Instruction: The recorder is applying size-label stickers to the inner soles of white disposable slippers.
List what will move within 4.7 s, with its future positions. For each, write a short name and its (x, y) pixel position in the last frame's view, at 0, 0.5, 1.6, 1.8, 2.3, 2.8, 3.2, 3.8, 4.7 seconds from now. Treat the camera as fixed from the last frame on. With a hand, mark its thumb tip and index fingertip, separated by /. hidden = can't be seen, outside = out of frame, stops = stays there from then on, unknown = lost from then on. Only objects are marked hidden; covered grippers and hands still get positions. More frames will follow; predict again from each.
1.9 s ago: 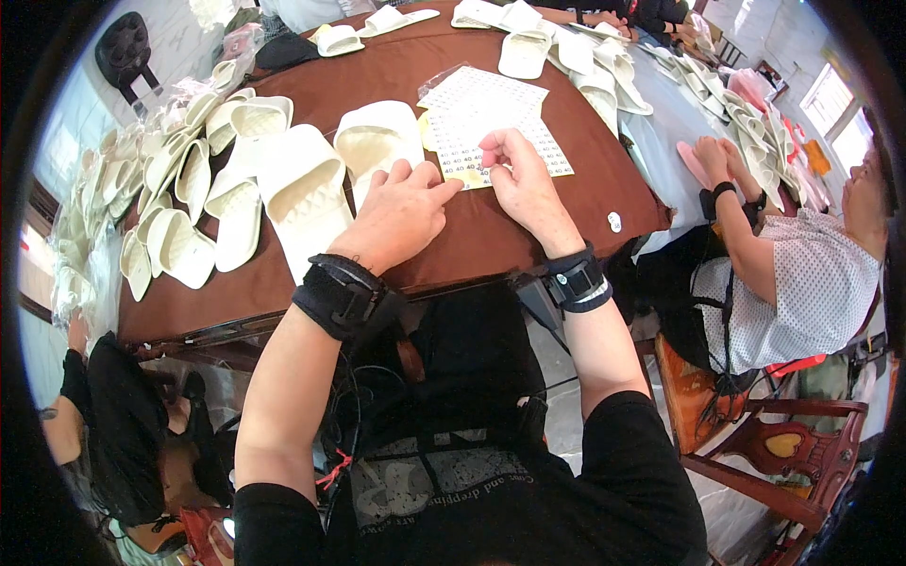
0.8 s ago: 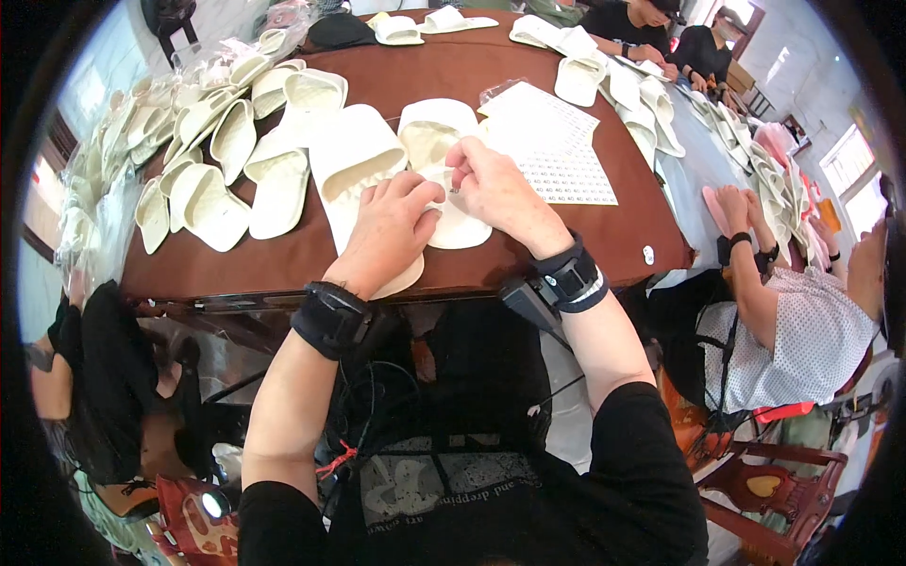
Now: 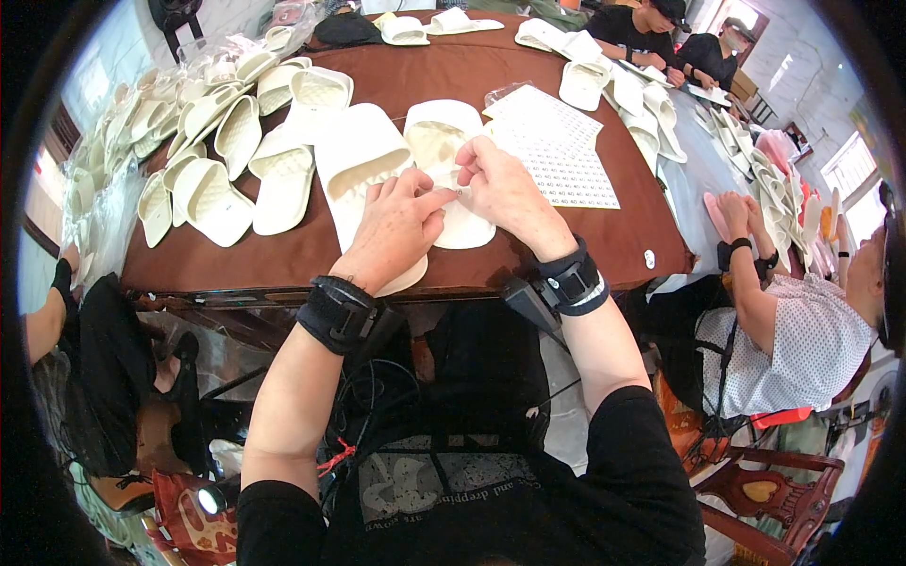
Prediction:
white slipper: (362, 177) (362, 177) (362, 177) (362, 177) (362, 177) (367, 202) (376, 217) (358, 217) (469, 128)
white slipper: (443, 156) (443, 156) (443, 156) (443, 156) (443, 156) (443, 156) (443, 156) (469, 205) (572, 119)
small size-label sticker: (459, 190) (457, 192) hidden hidden (482, 215) (482, 215) (482, 215) (483, 228) (579, 151)
left hand: (432, 213)/(448, 198) (434, 214)/(446, 199) (425, 216)/(428, 195) (419, 218)/(427, 187) (299, 287)/(307, 279) (351, 268)/(372, 277) (346, 282)/(370, 285) (342, 300)/(362, 294) (456, 265)/(461, 248)
right hand: (473, 173)/(462, 162) (479, 179)/(465, 171) (471, 220)/(453, 207) (466, 228)/(456, 211) (447, 278)/(447, 236) (462, 293)/(450, 270) (486, 301)/(479, 290) (472, 269)/(449, 279) (575, 205)/(562, 180)

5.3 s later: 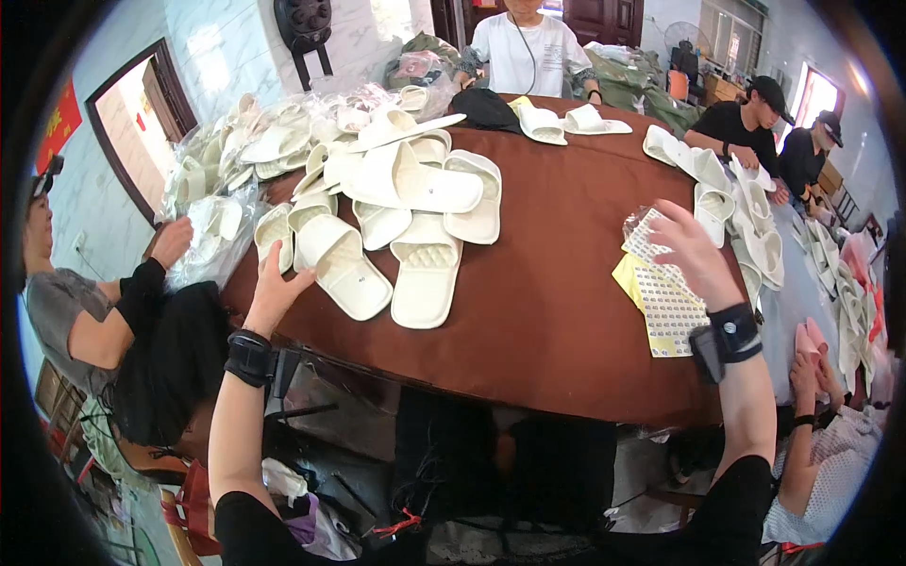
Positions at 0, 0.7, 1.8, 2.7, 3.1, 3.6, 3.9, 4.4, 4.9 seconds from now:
white slipper: (343, 266) (391, 255) (326, 236) (375, 238) (435, 260) (510, 285) (514, 288) (518, 282) (529, 277)
white slipper: (311, 215) (311, 215) (311, 215) (314, 239) (380, 226) (447, 244) (451, 261) (451, 264) (460, 275)
white slipper: (426, 272) (480, 257) (693, 195) hidden hidden hidden hidden hidden hidden
white slipper: hidden hidden (457, 155) (469, 161) (510, 196) (535, 178) (522, 205) (531, 194) (531, 194)
left hand: (308, 270)/(278, 240) (379, 239)/(367, 212) (324, 195)/(304, 187) (347, 232)/(338, 212) (419, 236)/(418, 216) (493, 265)/(499, 208) (459, 280)/(442, 230) (434, 286)/(430, 272) (444, 298)/(448, 284)
right hand: (660, 225)/(658, 205) (481, 209)/(470, 187) (695, 183)/(687, 153) (468, 166)/(477, 142) (515, 185)/(514, 168) (563, 170)/(555, 161) (552, 223)/(544, 201) (537, 255)/(528, 234) (549, 249)/(546, 223)

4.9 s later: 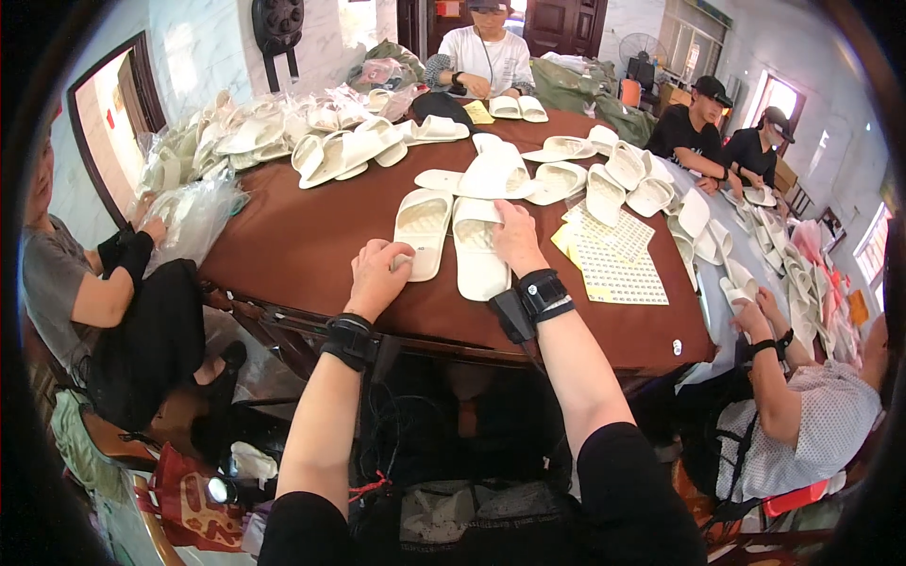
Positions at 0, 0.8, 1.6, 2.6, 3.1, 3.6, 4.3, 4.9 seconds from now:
white slipper: (480, 248) (476, 248) (515, 270) stops
white slipper: (420, 233) (415, 235) (468, 257) stops
left hand: (405, 265)/(408, 253) (392, 223)/(385, 216) (423, 261)/(418, 234) (493, 320)/(494, 293) (489, 321)/(490, 293) unknown
right hand: (497, 223)/(494, 201) (496, 222)/(493, 202) (541, 265)/(542, 241) (607, 281)/(600, 268) (635, 292)/(627, 280) (618, 294)/(612, 276) stops

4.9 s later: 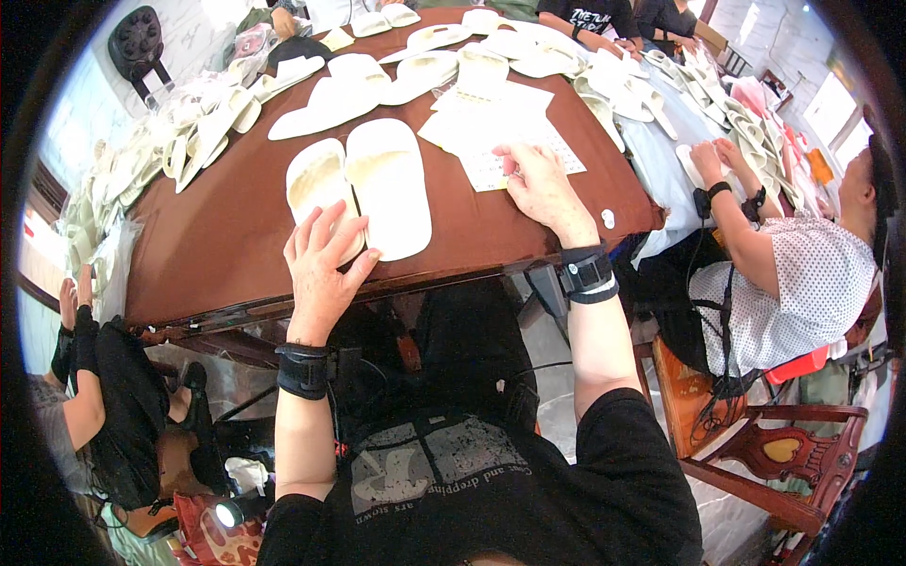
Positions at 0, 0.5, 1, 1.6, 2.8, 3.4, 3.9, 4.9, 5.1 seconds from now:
small size-label sticker: hidden hidden (513, 173) (510, 176) (402, 205) stops
right hand: (513, 178)/(498, 154) (515, 178)/(497, 155) (517, 178)/(501, 154) (518, 179)/(502, 155) (413, 204)/(390, 175) (410, 196)/(392, 177) (418, 196)/(390, 182) (416, 179)/(405, 175) (425, 176)/(408, 171)

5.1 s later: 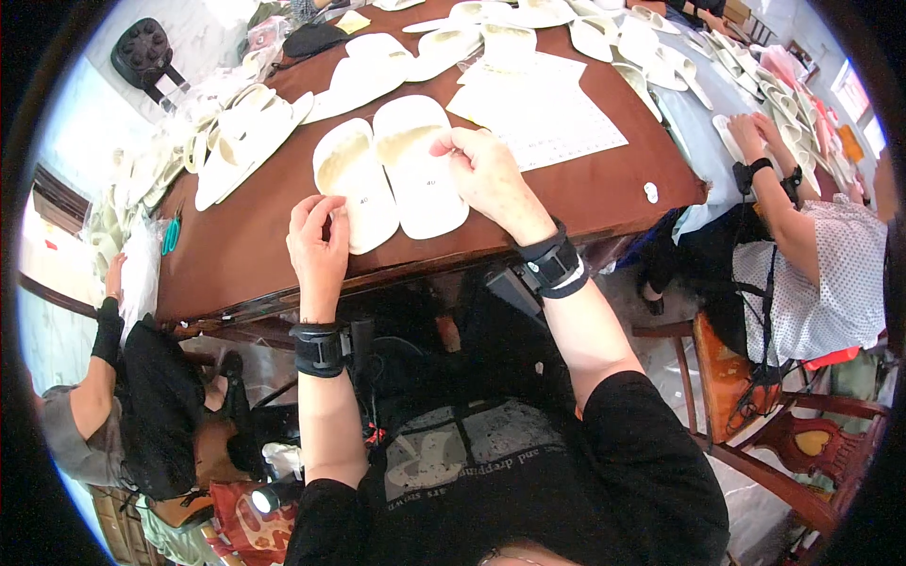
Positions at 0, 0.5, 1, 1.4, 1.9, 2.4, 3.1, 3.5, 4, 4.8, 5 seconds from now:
left hand: (333, 212)/(332, 201) (342, 209)/(342, 198) (366, 218)/(362, 204) (362, 211)/(358, 197) (361, 214)/(357, 199) (361, 213)/(355, 201) (359, 215)/(355, 201) (357, 214)/(354, 200) stops
right hand: (457, 154)/(438, 150) (456, 162)/(441, 168) (483, 163)/(474, 168) (481, 156)/(472, 161) (480, 159)/(470, 164) (479, 160)/(470, 164) (480, 159)/(469, 163) (476, 160)/(467, 165) (465, 161)/(455, 163) (463, 166)/(450, 172) (467, 156)/(453, 159)

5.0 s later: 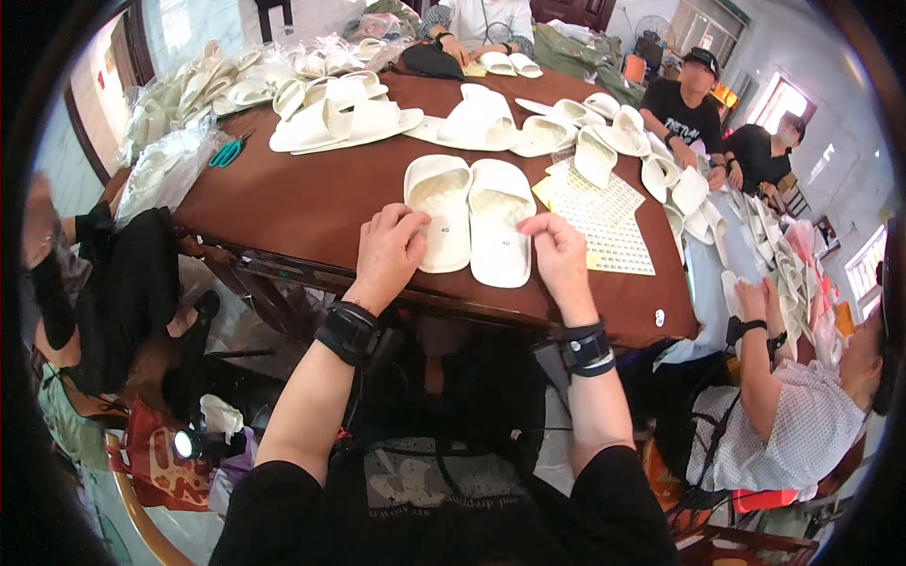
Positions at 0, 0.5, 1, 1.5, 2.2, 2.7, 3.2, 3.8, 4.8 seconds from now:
white slipper: (501, 222) (497, 223) (494, 228) (496, 216) (571, 158) (673, 156) hidden hidden hidden
white slipper: (437, 214) (437, 213) (429, 232) (432, 225) (504, 184) (653, 155) hidden hidden hidden
white slipper: (364, 125) (364, 125) (364, 125) (364, 125) (364, 125) (364, 125) (364, 125) (385, 136) (464, 235)
white slipper: (309, 127) (309, 127) (309, 127) (309, 127) (309, 127) (309, 127) (309, 127) (312, 136) (378, 199)
left hand: (416, 236)/(425, 221) (413, 200)/(405, 179) (391, 221)/(394, 192) (353, 204)/(353, 196) (349, 208)/(351, 200) (362, 204)/(363, 198) (352, 159)/(349, 155) (358, 132)/(357, 136) (378, 223)/(354, 191)
right hand: (534, 232)/(523, 229) (515, 198)/(515, 181) (519, 204)/(511, 174) (451, 237)/(449, 220) (509, 197)/(520, 183) (684, 163)/(681, 154) (594, 209)/(589, 199) (563, 251)/(557, 227) (518, 250)/(510, 215)

